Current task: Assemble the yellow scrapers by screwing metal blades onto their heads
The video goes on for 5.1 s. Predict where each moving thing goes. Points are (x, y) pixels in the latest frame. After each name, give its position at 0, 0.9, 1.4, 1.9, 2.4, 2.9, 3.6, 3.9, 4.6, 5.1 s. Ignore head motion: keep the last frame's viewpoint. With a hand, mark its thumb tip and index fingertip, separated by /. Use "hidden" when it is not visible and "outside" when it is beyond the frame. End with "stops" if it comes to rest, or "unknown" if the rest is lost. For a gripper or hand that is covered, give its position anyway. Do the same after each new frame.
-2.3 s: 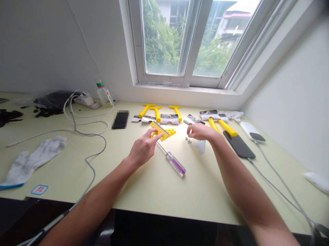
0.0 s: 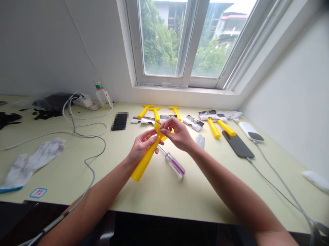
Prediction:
yellow scraper with metal blade: (148, 155) (147, 155) (147, 155) (144, 151) stops
screwdriver with clear and purple handle: (170, 158) (170, 158) (170, 158) (169, 158) (175, 139) (199, 112) (195, 113) (194, 113) (190, 113) (189, 114)
left hand: (158, 137)/(160, 129) (159, 139)/(161, 132) (159, 139)/(160, 133) (153, 133)/(152, 128) (150, 132)/(150, 125) (152, 134)/(152, 127) (153, 135)/(152, 128) (153, 134)/(152, 128) (151, 133)/(150, 126) (151, 132)/(148, 126)
right hand: (162, 130)/(166, 130) (162, 132)/(163, 132) (161, 132)/(162, 133) (170, 165)/(178, 159) (183, 139)/(184, 136) (212, 100)/(216, 105) (205, 103)/(210, 107) (203, 102)/(209, 107) (200, 100)/(205, 109) (199, 100)/(203, 110)

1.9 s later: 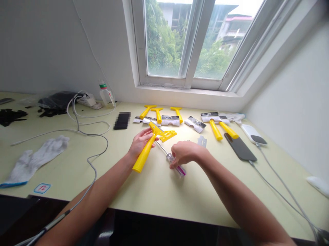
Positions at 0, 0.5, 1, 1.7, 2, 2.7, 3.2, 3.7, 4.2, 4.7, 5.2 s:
screwdriver with clear and purple handle: (170, 159) (177, 140) (201, 114) (197, 114) (196, 115) (192, 115) (191, 115) (189, 115) (185, 124) (186, 132) (192, 135)
left hand: (155, 133)/(154, 128) (152, 132)/(152, 126) (154, 134)/(153, 128) (155, 135)/(154, 128) (155, 135)/(154, 128) (153, 133)/(152, 126) (153, 132)/(150, 126) (149, 130)/(147, 124) (150, 131)/(148, 126) (151, 132)/(149, 127) (156, 135)/(155, 131)
right hand: (171, 166)/(179, 160) (185, 140)/(186, 137) (215, 102)/(219, 107) (208, 104)/(213, 108) (206, 103)/(211, 109) (202, 102)/(208, 111) (202, 102)/(206, 111) (196, 117)/(198, 113) (197, 125)/(200, 119) (204, 130)/(204, 129) (211, 131)/(211, 130)

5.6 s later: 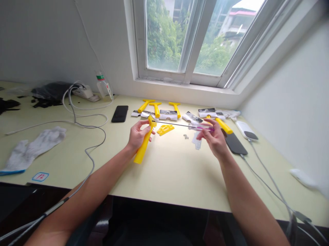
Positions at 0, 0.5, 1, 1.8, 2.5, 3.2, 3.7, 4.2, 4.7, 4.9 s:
yellow scraper with metal blade: (144, 142) (145, 142) (145, 141) (145, 142) (143, 138) (146, 141) (143, 136) (136, 132) (144, 132) (149, 131)
screwdriver with clear and purple handle: (189, 126) (190, 126) (188, 127) (189, 127) (166, 144) (176, 157) stops
black and white cardboard sleeve: (193, 119) (193, 119) (193, 119) (193, 119) (193, 119) (191, 119) (185, 118) (158, 147) (154, 151) (159, 147)
left hand: (154, 127)/(151, 123) (154, 127)/(151, 123) (153, 126)/(150, 122) (154, 127)/(152, 123) (148, 123)/(149, 119) (153, 128)/(152, 127) (146, 120)/(138, 124) (132, 119)/(128, 117) (144, 124)/(146, 119) (147, 123)/(147, 117)
right hand: (205, 127)/(204, 124) (203, 128)/(205, 123) (203, 128)/(204, 122) (202, 129)/(204, 125) (176, 148)/(174, 144) (191, 125)/(195, 117) (187, 129)/(193, 115) (173, 158)/(169, 141) (169, 161)/(165, 146) (172, 157)/(168, 143)

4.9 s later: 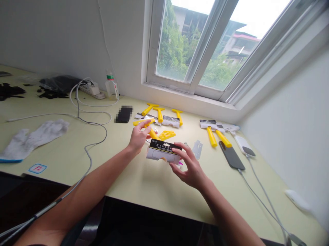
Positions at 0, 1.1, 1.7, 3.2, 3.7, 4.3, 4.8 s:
yellow scraper with metal blade: (153, 135) (162, 145) (165, 146) (179, 156) (189, 168) (179, 161) (181, 163)
black and white cardboard sleeve: (164, 152) (167, 147) (168, 154) (177, 147) (187, 142) (169, 140) (170, 141)
left hand: (153, 126)/(152, 121) (163, 131)/(162, 128) (165, 135)/(163, 132) (166, 142)/(163, 120) (159, 135)/(166, 125) (168, 138)/(167, 137) (167, 137)/(166, 138)
right hand: (174, 164)/(173, 149) (175, 154)/(177, 139) (173, 156)/(168, 143) (183, 148)/(183, 140) (195, 143)/(193, 141) (181, 148)/(183, 137) (184, 147)/(186, 134)

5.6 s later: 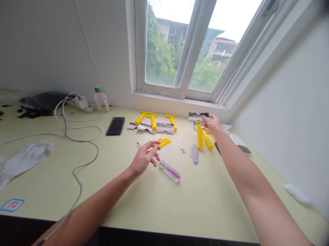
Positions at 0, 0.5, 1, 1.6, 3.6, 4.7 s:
yellow scraper with metal blade: (199, 133) (194, 130) stops
black and white cardboard sleeve: (198, 118) (192, 120) (190, 121) stops
yellow scraper in cardboard sleeve: (207, 138) (207, 138) (207, 138) (205, 138) (197, 133) (197, 133)
yellow scraper in cardboard sleeve: (220, 139) (220, 139) (220, 139) (220, 139) (214, 132) (204, 134)
left hand: (160, 146)/(161, 144) (159, 145)/(162, 145) (158, 145)/(160, 145) (159, 147)/(161, 148) (161, 151)/(162, 151) (162, 152)/(163, 152)
right hand: (201, 116)/(206, 116) (196, 118)/(198, 119) (203, 119)/(206, 119) (202, 134)/(202, 129) (211, 136)/(212, 130) (201, 131)/(200, 125)

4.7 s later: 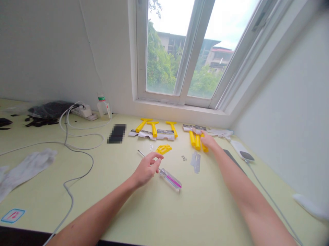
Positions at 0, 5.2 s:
yellow T-shaped scraper handle: (173, 128) (171, 151)
left hand: (163, 160)/(164, 161) (167, 161)/(167, 151)
right hand: (202, 138)/(201, 131) (171, 164)/(173, 157)

